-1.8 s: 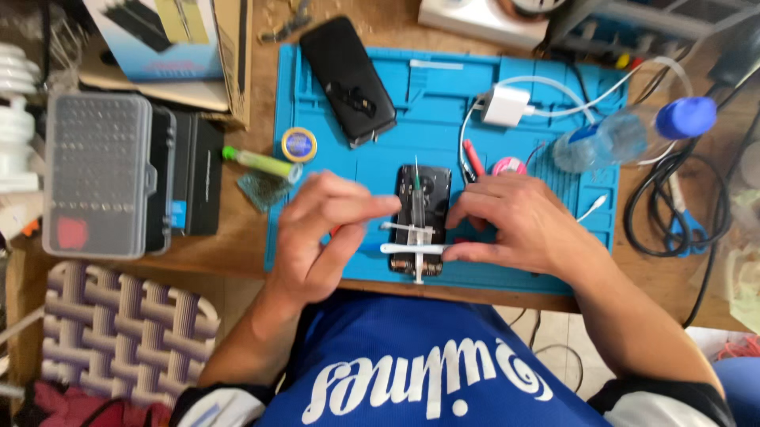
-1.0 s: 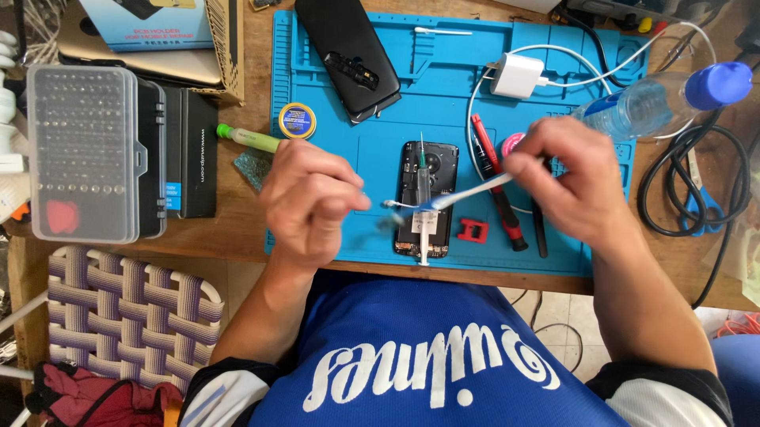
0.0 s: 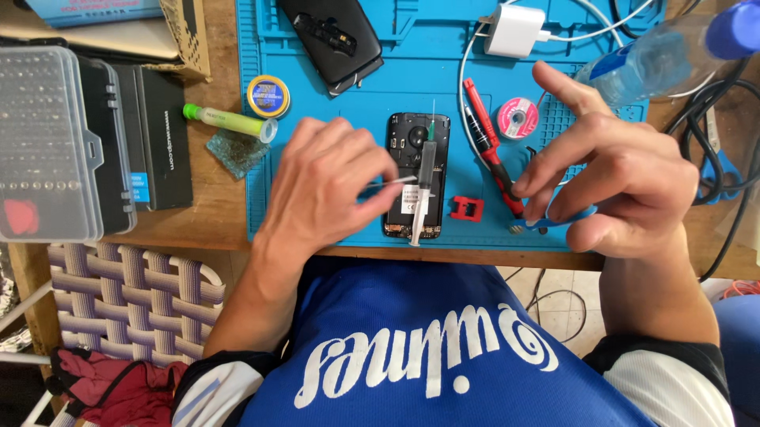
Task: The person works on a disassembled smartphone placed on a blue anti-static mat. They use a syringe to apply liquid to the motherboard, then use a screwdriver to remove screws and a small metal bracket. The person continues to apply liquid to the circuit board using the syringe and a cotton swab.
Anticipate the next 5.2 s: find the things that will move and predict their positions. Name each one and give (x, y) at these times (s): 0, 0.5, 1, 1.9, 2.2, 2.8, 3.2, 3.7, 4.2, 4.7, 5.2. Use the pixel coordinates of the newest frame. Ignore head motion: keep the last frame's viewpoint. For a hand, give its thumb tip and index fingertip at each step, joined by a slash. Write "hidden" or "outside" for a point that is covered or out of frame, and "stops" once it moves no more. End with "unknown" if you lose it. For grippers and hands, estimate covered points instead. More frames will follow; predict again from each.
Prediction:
blue and white toothbrush: (556, 219) (553, 221) (554, 215) (529, 184) (527, 184) (524, 183) (525, 186) (550, 188) (499, 162) (417, 196) (336, 132)
cotton swab with dirty tip: (398, 180) (365, 163) stops
clear syringe with green needle: (425, 180) (425, 180) (420, 175) (404, 179) (400, 179) (393, 176) (393, 175) (343, 138) (327, 137) (347, 106) (347, 106)
left hand: (404, 178)/(386, 177) (402, 225)/(376, 125) (409, 192)/(431, 197) (398, 173)/(385, 163) (392, 174)/(359, 180) (388, 178)/(343, 202) (384, 178)/(346, 195) (329, 136)/(326, 148) (331, 135)/(296, 148) (379, 198)/(378, 148) (336, 155)/(308, 167)
right hand: (584, 239)/(559, 217) (562, 231)/(548, 216) (528, 235)/(525, 210) (492, 203)/(513, 183) (491, 205)/(510, 182) (488, 205)/(513, 183) (490, 209)/(508, 186) (529, 209)/(519, 182) (534, 187)/(522, 165) (457, 213)/(456, 204) (464, 197)/(467, 150)

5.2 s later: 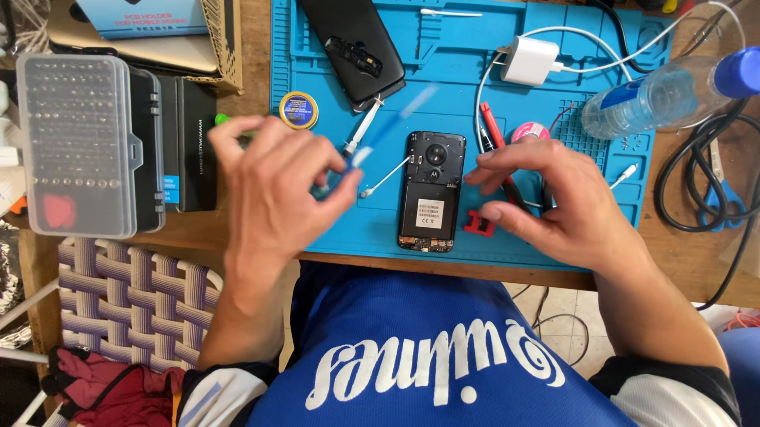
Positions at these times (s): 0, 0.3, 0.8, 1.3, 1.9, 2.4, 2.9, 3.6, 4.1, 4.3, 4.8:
blue and white toothbrush: (370, 142) (348, 145) stops
black disassembled smartphone: (431, 192) (431, 192) (431, 192) (431, 192) (431, 192) (432, 195) (433, 197) (439, 196) (447, 200) (453, 201) (422, 206)
red and black screwdriver: (509, 190) (509, 190) (509, 190) (509, 190) (507, 185) (513, 175) (491, 135) (494, 105) (537, 94) (556, 94) (527, 122)
small charging port circuit board: (429, 246) (429, 246) (429, 246) (429, 246) (429, 246) (431, 248) (430, 250) (431, 249) (434, 267) (438, 272) (428, 270)
left hand: (361, 165)/(334, 174) (347, 158)/(321, 163) (424, 257)/(441, 142) (372, 165)/(402, 147) (421, 271)/(437, 146) (423, 275)/(442, 148) (427, 277)/(445, 150) (436, 278)/(447, 158) (390, 216)/(363, 105) (409, 213)/(410, 114) (389, 157)/(469, 150)
right hand: (482, 209)/(487, 165) (475, 210)/(475, 191) (507, 185)/(514, 178) (523, 149)/(551, 167) (508, 196)/(546, 184) (518, 191)/(550, 188) (498, 165)/(496, 128) (470, 143)/(485, 138) (492, 141)/(515, 132) (503, 143)/(529, 135) (526, 139)/(526, 141)

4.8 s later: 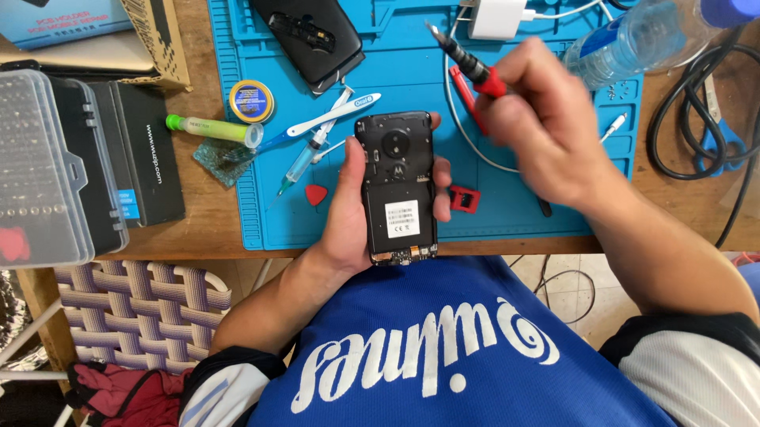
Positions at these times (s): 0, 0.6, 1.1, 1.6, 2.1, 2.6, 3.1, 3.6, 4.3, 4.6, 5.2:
black disassembled smartphone: (398, 187) (380, 171) (343, 174) (345, 176) (353, 174) (355, 175) stops
red and black screwdriver: (489, 83) (490, 144) (501, 136) (441, 175) (428, 173) stops
black curved tweezers: (544, 205) (544, 205) (544, 205) (537, 189) (532, 178) (532, 164) (498, 225) (448, 238) (451, 236) (442, 244) (433, 247)
small charging port circuit board: (408, 255) (397, 237) (386, 235) (389, 239) (392, 235) (390, 237) (392, 233) (395, 234) stops
left hand: (349, 141)/(437, 121) (321, 126)/(414, 106) (263, 147)/(369, 106) (263, 152)/(370, 110) (277, 139)/(379, 104) (277, 135)/(381, 108) (280, 134)/(378, 104) (282, 132)/(382, 107) (286, 133)/(385, 107) (288, 133)/(384, 107) (286, 135)/(378, 103)
right hand: (496, 102)/(495, 104) (531, 143)/(532, 155) (513, 145)/(516, 126) (473, 189)/(478, 175) (519, 171)/(543, 156) (530, 178)/(550, 172) (466, 230)/(475, 213) (459, 238)/(461, 236) (466, 235)/(469, 236) (458, 248)/(458, 246) (450, 250)/(448, 250)

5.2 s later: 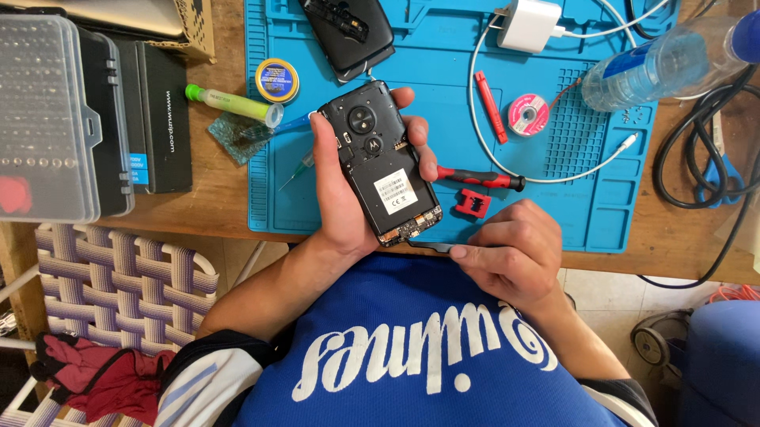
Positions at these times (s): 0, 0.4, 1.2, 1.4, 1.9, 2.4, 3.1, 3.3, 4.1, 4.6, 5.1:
black curved tweezers: (442, 247) (458, 248) (465, 217) (465, 209) (531, 244) (514, 242) (476, 246) (471, 246) (461, 244) (470, 238) (463, 247)
left hand: (314, 116)/(408, 97) (309, 120)/(404, 97) (338, 124)/(421, 106) (340, 124)/(422, 107) (331, 118)/(418, 105) (330, 116)/(415, 103) (334, 118)/(419, 104) (338, 119)/(418, 103) (342, 119)/(421, 106) (341, 120)/(414, 104) (338, 126)/(404, 104)
right hand: (460, 250)/(459, 250) (472, 247)/(474, 243) (423, 219)/(440, 216) (418, 209)/(441, 209) (506, 216)/(531, 232) (466, 235)/(503, 238) (428, 222)/(440, 227) (415, 239)/(437, 225) (409, 254)/(437, 223) (414, 245)/(438, 219) (414, 236)/(426, 224)

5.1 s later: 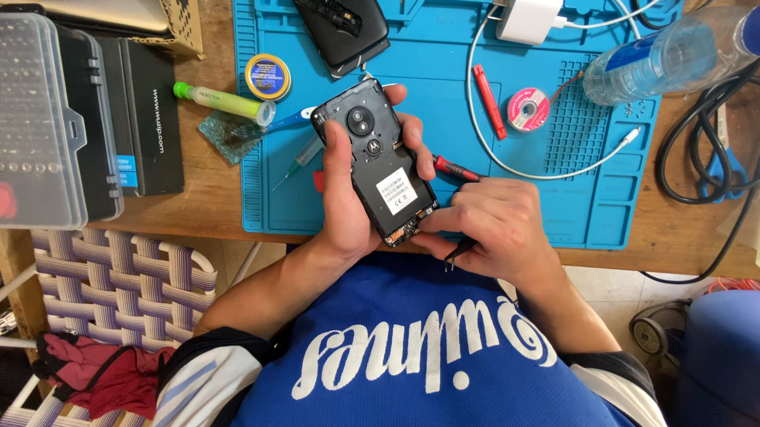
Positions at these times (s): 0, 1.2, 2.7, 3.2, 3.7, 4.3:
black disassembled smartphone: (378, 163) (384, 165) (370, 157) stops
black curved tweezers: (462, 248) (471, 225) (475, 216) (496, 239) (439, 228) (443, 223)
small charging port circuit board: (412, 227) (412, 231) (409, 219) (408, 214) stops
left hand: (331, 124)/(401, 100) (349, 129)/(418, 100) (303, 111)/(398, 89) (300, 112)/(389, 86) (301, 111)/(388, 85) (303, 110)/(381, 85)
right hand: (412, 236)/(425, 224) (443, 224)/(442, 228) (470, 223)/(469, 209) (448, 232)/(446, 224) (442, 239)/(433, 234) (442, 235)/(434, 231)

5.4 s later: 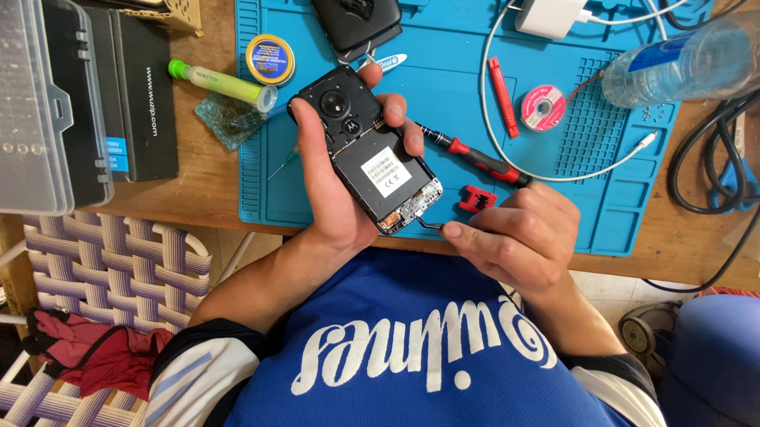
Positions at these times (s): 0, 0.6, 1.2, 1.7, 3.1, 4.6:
black disassembled smartphone: (366, 149) (378, 154) (390, 161) (406, 170) (307, 148) (302, 149)
black curved tweezers: (444, 228) (471, 226) (456, 242) (485, 250) (467, 193) (520, 195)
small charging port circuit board: (418, 203) (424, 216) (423, 234) (438, 247) (424, 187) (405, 167)
left hand: (297, 108)/(376, 77) (325, 109)/(400, 85) (358, 115)/(430, 95) (378, 126)/(450, 103) (248, 140)/(346, 63) (242, 142)/(340, 64)
right hand: (450, 223)/(451, 229) (433, 222)/(434, 191) (425, 253)/(421, 219) (439, 256)/(448, 231) (432, 177)/(432, 170) (492, 185)/(506, 188)

